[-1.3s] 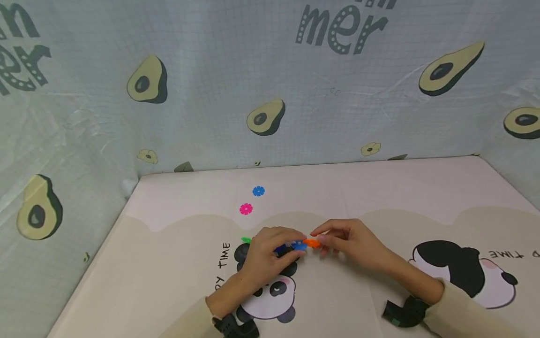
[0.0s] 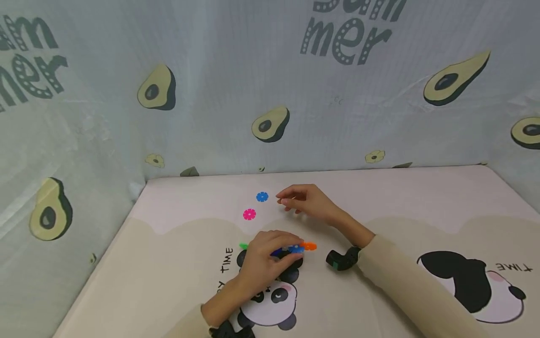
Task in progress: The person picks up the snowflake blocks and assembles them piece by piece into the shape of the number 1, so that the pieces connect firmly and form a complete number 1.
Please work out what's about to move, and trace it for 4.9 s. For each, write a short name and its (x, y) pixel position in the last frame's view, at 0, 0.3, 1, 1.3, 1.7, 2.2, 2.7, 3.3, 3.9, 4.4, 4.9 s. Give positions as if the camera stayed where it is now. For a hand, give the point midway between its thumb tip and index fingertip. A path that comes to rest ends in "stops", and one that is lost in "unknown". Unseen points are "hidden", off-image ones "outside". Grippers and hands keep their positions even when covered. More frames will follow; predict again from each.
multicolored chain of snowflake blocks: (278, 251) (272, 256) stops
pink snowflake block: (249, 214) (249, 214) (249, 214) (249, 214) (249, 215) (264, 214) (267, 217) (278, 219) (298, 223) (307, 234) (316, 246)
left hand: (300, 250) (293, 254) stops
right hand: (276, 200) (267, 205) (252, 215) (249, 217) (249, 217) (254, 215) (258, 219) (272, 217) (293, 221) (304, 231) (311, 243)

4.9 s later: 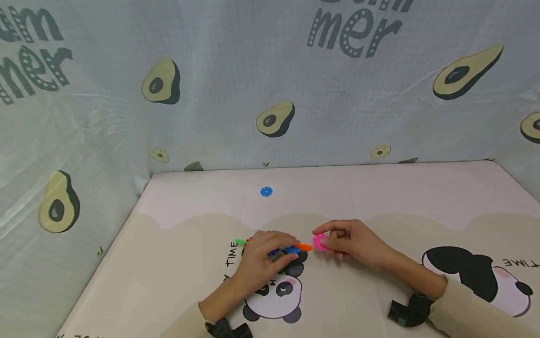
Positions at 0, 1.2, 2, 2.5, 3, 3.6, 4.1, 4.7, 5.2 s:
pink snowflake block: (321, 242) (318, 250) stops
right hand: (316, 239) (313, 247) (310, 250) (310, 246) (312, 242) (317, 229) (301, 208) (285, 199) (271, 194)

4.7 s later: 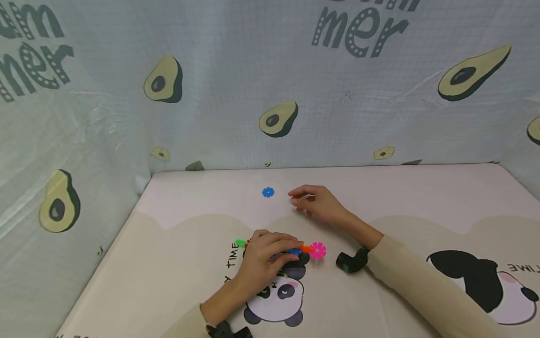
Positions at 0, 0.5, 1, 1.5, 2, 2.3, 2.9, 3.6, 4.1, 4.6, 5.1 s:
blue snowflake block: (268, 192) (268, 192) (268, 192) (268, 192) (267, 194) (271, 197) (276, 200) (292, 204) (306, 213) (320, 225) (331, 234)
right hand: (287, 199) (274, 195) (266, 198) (266, 200) (263, 197) (266, 198) (270, 201) (285, 201) (301, 211) (317, 223) (330, 232)

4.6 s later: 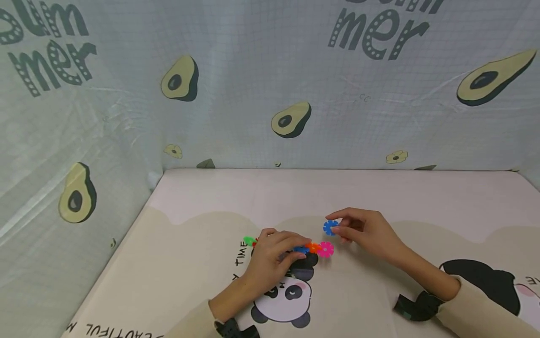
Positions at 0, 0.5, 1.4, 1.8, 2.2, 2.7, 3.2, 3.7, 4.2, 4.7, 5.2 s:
multicolored chain of snowflake blocks: (282, 249) (281, 248) (281, 248) (280, 249) (279, 249) (280, 247) (279, 247) (286, 244) (290, 236) stops
pink snowflake block: (326, 250) (325, 246) (325, 247) (323, 249) (322, 250) (322, 248) (324, 243) (329, 234) (334, 227) (336, 220) (333, 215)
blue snowflake block: (331, 228) (343, 237) (338, 244) (335, 249) (335, 248) (335, 246) (336, 241) (341, 232) (347, 224) (349, 217) (345, 211)
left hand: (305, 249) (304, 245) (305, 247) (304, 248) (303, 247) (304, 246) (304, 244) (304, 238) (282, 227) stops
right hand: (328, 226) (341, 236) (337, 245) (334, 249) (333, 250) (332, 248) (333, 243) (339, 232) (344, 225) (346, 216) (342, 210)

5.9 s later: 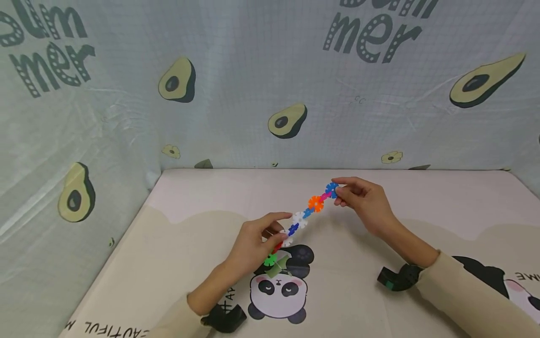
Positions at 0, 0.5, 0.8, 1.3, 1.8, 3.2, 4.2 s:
multicolored chain of snowflake blocks: (293, 229) (296, 230) (300, 229) stops
pink snowflake block: (324, 197) (317, 192) (312, 191) (303, 191) (304, 196) stops
blue snowflake block: (332, 191) (323, 185) (316, 184) (305, 184) (304, 188) (303, 194) (301, 192)
left hand: (286, 227) (290, 227) (294, 227) (294, 225) (296, 228) stops
right hand: (332, 187) (320, 180) (314, 179) (303, 179) (300, 183) (298, 191) (298, 189)

